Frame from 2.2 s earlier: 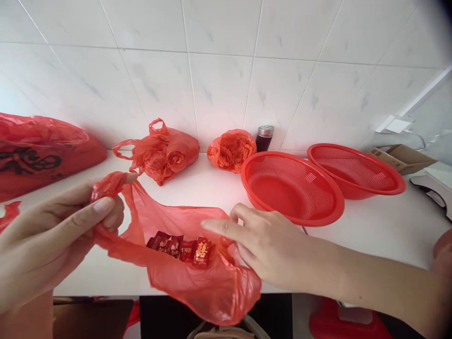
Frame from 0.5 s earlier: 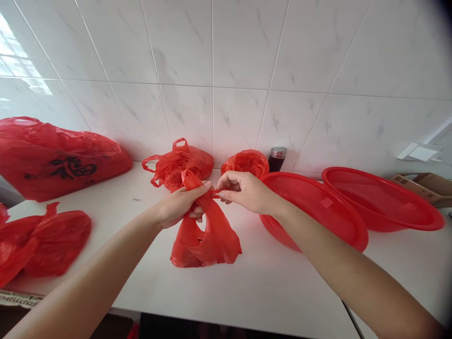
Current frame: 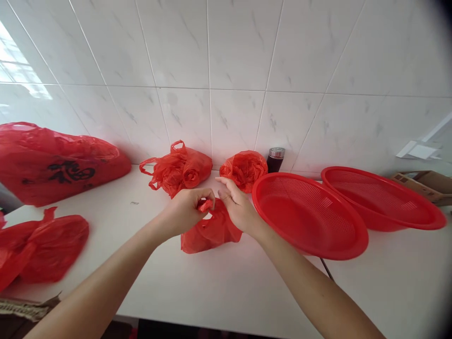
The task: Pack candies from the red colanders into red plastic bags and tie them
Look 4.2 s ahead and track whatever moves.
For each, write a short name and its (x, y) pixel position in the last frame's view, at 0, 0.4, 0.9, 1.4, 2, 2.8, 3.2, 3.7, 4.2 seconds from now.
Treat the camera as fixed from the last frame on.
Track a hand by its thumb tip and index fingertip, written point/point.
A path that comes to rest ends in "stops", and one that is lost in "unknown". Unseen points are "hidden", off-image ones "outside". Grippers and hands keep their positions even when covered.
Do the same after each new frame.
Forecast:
red plastic bag of candies: (210, 229) (205, 247) (190, 230) (203, 225) (207, 224) (207, 229) (204, 230) (189, 224) (103, 235)
left hand: (203, 208)/(209, 211) (202, 211)/(207, 215) (173, 231)/(179, 228) (187, 216)/(194, 208) (190, 220)/(196, 214) (173, 224)/(186, 220) (171, 217)/(166, 212) (192, 207)/(191, 211) (114, 207)/(105, 214)
right hand: (221, 191)/(215, 179) (215, 205)/(218, 213) (211, 213)/(217, 208) (210, 216)/(217, 211) (224, 212)/(223, 210) (227, 205)/(233, 211) (224, 205)/(228, 208) (230, 204)/(234, 197) (227, 208)/(229, 202)

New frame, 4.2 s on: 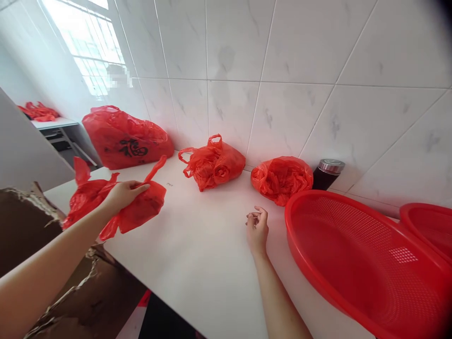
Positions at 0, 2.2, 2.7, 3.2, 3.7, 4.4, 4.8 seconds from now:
red plastic bag of candies: (140, 206) (120, 206) stops
small filled red plastic bag: (83, 200) (95, 187) (99, 185) (136, 196) (197, 215) (220, 231) (216, 239)
left hand: (152, 185)/(145, 188) (93, 176)/(101, 170) (98, 186)/(104, 180) unknown
right hand: (251, 215)/(254, 209) (247, 214)/(249, 211) (246, 215)/(248, 212) (247, 214)/(248, 212) (225, 221)/(226, 212) (240, 215)/(241, 210) (229, 225)/(227, 221)

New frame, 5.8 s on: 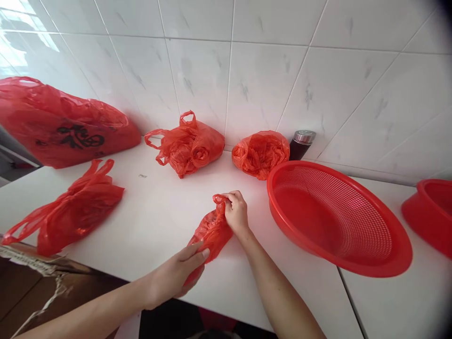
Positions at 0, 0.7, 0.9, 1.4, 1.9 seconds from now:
small filled red plastic bag: (211, 235) (211, 240) (216, 233) (212, 219) (218, 219)
right hand: (228, 200)/(219, 198) (219, 203)/(221, 185) (224, 196)/(226, 184) (216, 204)/(213, 202) (217, 207)/(216, 203)

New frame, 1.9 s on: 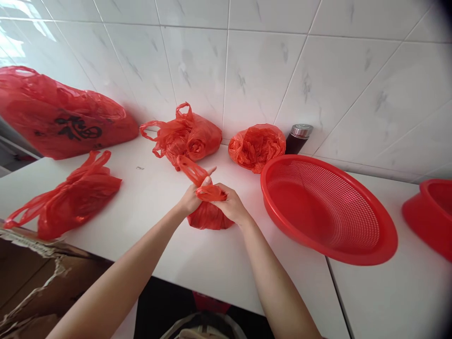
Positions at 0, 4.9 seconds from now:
small filled red plastic bag: (210, 209) (69, 217)
left hand: (215, 185)/(219, 176) (80, 194)/(75, 195)
right hand: (209, 197)/(209, 194) (216, 193)/(220, 202)

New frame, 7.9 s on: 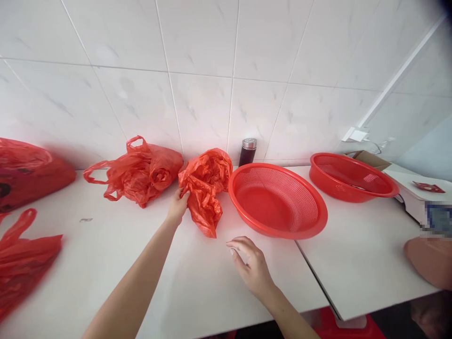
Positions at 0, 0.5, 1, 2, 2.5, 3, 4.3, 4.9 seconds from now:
thin red plastic bag with loop handles: (204, 207) (197, 247) (212, 274) (201, 283) (202, 263) hidden (189, 252) (196, 266)
crumpled empty red plastic bag: (203, 175) (205, 200) (200, 205) (208, 187) (201, 173) (202, 172) hidden hidden
round red bag stuffed with spare bags: (212, 168) (212, 168) (212, 168) (212, 168) (201, 167) (201, 168) (205, 168) (205, 168)
left hand: (193, 190)/(191, 187) (165, 265)/(168, 269) outside (169, 248)/(174, 256) (172, 252)/(176, 253) unknown
right hand: (234, 252)/(224, 245) (225, 246)/(221, 240) (206, 256)/(205, 239) (214, 203)/(211, 203) (195, 176)/(198, 173) (193, 175)/(195, 175) (230, 270)/(228, 268) (230, 271)/(208, 254)

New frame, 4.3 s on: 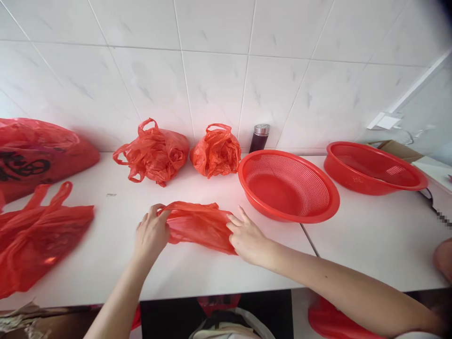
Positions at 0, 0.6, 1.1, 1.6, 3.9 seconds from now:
thin red plastic bag with loop handles: (200, 227) (206, 238) (234, 235) (257, 232) hidden
red plastic colander: (374, 169) (374, 169) (374, 163) (374, 162) (341, 170)
handful of red and white wrapped candies: hidden hidden hidden (383, 169) (239, 261)
left hand: (163, 224)/(173, 214) (177, 241)/(187, 217) unknown
right hand: (236, 245)/(235, 244) (236, 245)/(217, 229) (344, 172)/(360, 161) (374, 176)/(383, 175) (240, 259)/(222, 213)

